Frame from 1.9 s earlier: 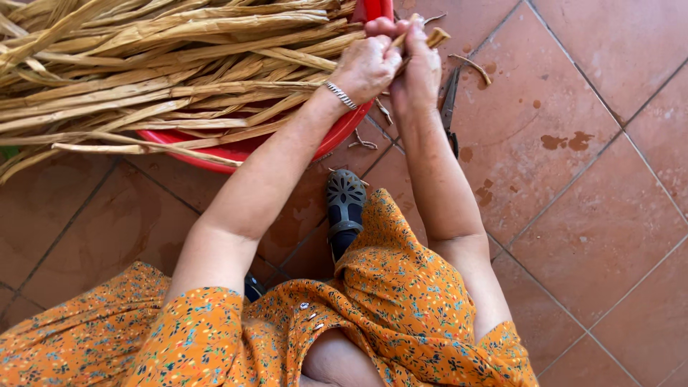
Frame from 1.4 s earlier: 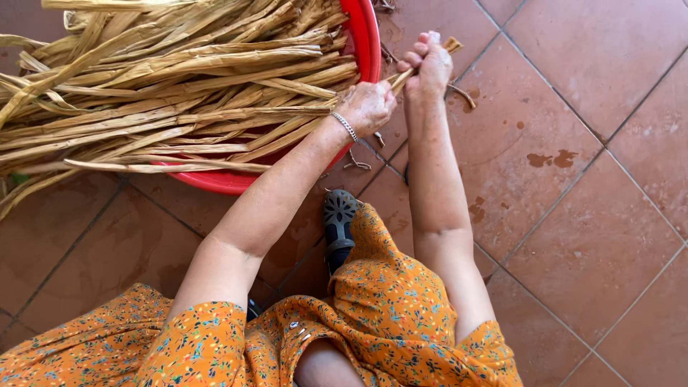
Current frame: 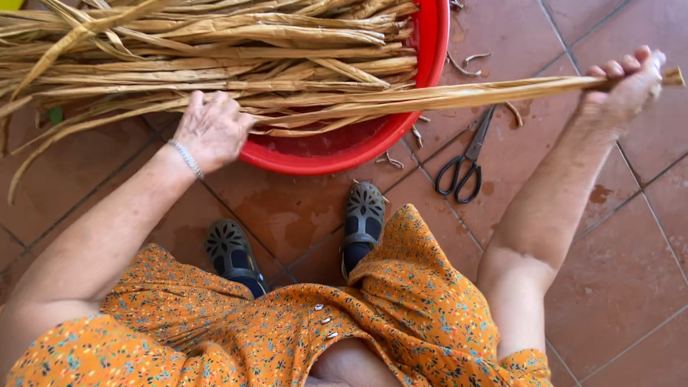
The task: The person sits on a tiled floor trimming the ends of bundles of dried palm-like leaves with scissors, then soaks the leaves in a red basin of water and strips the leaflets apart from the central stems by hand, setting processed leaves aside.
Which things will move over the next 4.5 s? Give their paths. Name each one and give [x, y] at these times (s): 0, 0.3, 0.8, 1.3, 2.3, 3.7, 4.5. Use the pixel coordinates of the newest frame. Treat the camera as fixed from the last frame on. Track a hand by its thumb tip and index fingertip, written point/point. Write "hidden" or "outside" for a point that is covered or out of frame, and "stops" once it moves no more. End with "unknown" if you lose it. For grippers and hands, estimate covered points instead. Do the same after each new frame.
thick bundle of dried leaves: [398, 101] [394, 108] [385, 139] [408, 114] [408, 100] [349, 137] [380, 153]
left hand: [251, 135]/[251, 125] [304, 108]/[310, 91] [387, 77]/[386, 69] [440, 67]/[439, 63] [408, 140]/[399, 138] [261, 132]/[257, 124] [363, 87]/[365, 82]
right hand: [675, 46]/[651, 47] [559, 57]/[535, 57] [446, 77]/[447, 59] [461, 61]/[446, 48] [610, 39]/[592, 39] [379, 100]/[381, 95] [411, 102]/[406, 93]

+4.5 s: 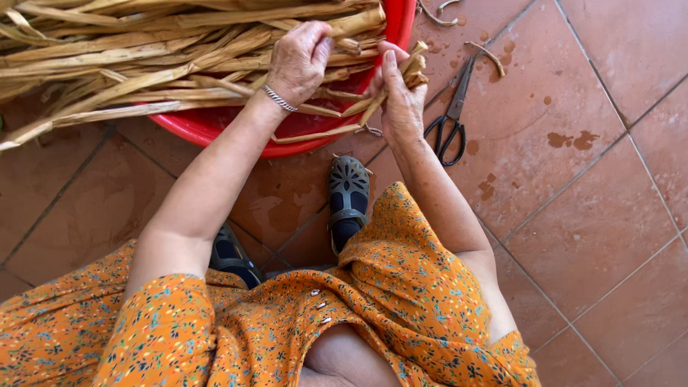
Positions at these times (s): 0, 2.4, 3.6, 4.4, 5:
thick bundle of dried leaves: [360, 116] hidden [336, 103] [346, 105] [326, 79]
left hand: [333, 43]/[334, 37] [249, 84]/[264, 51] [299, 79]/[297, 71] [361, 59]/[363, 51] [402, 54]/[391, 53]

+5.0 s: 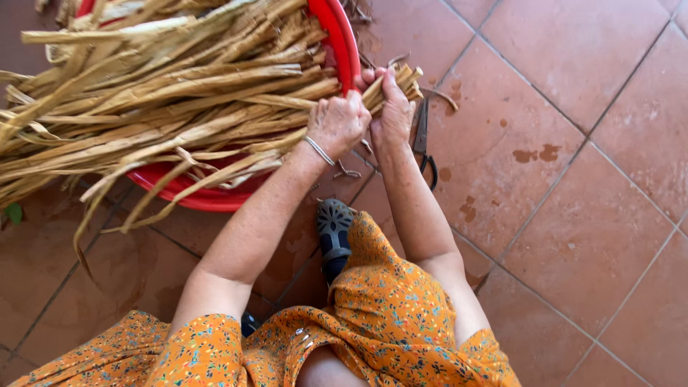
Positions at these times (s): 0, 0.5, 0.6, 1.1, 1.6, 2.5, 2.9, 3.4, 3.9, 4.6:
thick bundle of dried leaves: [301, 134] [321, 118] [319, 112] [316, 100] [336, 148] [361, 185] [347, 193] [340, 160] [346, 135] [356, 119]
left hand: [362, 104]/[354, 104] [335, 136]/[327, 136] [319, 143]/[311, 143] [228, 166]/[223, 163] [317, 133]/[319, 116] [280, 177]/[278, 172] [308, 151]/[303, 150] [316, 96]/[318, 85] [348, 110]/[347, 112] [253, 174]/[251, 173]
right hand: [392, 71]/[380, 74] [442, 44]/[432, 47] [456, 39]/[447, 41] [520, 11]/[510, 15] [427, 82]/[413, 85] [474, 129]/[457, 136] [423, 139]/[411, 128] [370, 85]/[363, 68] [408, 59]/[394, 63] [521, 44]/[512, 46]

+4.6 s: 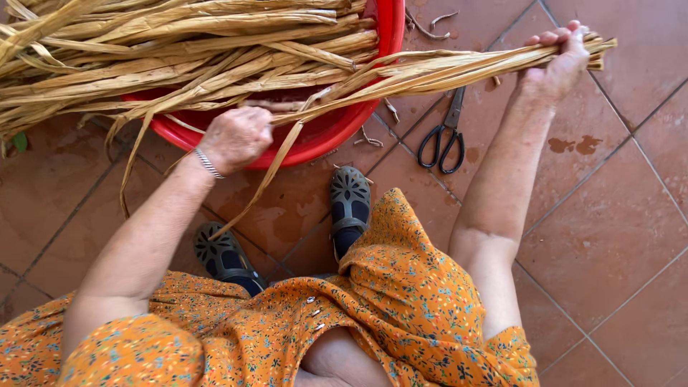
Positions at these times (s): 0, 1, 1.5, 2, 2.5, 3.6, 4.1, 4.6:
thick bundle of dried leaves: [387, 84] [379, 137] [365, 122] [362, 123] [384, 94] hidden [398, 57] [327, 50]
left hand: [269, 132]/[268, 130] [340, 67]/[339, 57] [403, 46]/[400, 50] [390, 84]/[383, 92] [361, 108]/[355, 110] [361, 154]/[359, 42] [295, 81]/[297, 74] unknown
right hand: [590, 18]/[579, 18] [447, 47]/[450, 35] [424, 35]/[403, 22] [469, 33]/[455, 36] [547, 21]/[533, 23] unknown

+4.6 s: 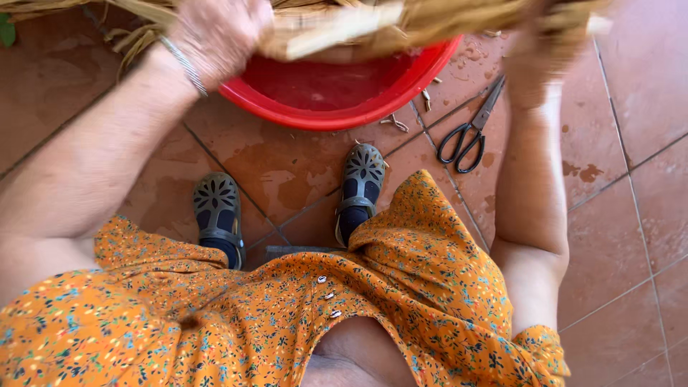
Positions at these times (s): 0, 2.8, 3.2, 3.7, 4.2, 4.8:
thick bundle of dried leaves: [376, 24] [595, 197] [564, 166] stops
black-handled scissors: [476, 124] [476, 124] [476, 124] [458, 138] [441, 216] [463, 195]
right hand: [544, 4]/[543, 19] [596, 184]/[581, 164] [514, 188]/[499, 179] [429, 152]/[452, 145] [438, 215]/[452, 217] [445, 50]/[438, 17]

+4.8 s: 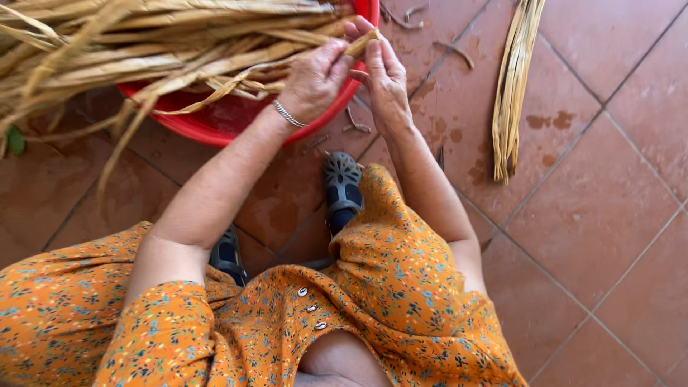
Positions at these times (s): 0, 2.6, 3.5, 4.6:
thin bundle of dried leaves: [285, 77] [366, 63] [365, 113] [354, 92]
left hand: [347, 57]/[349, 50] [311, 89]/[308, 91] [320, 67]/[322, 63] [399, 33]/[389, 37]
right hand: [374, 45]/[360, 23] outside [424, 43]/[414, 42] [406, 12]/[395, 10]

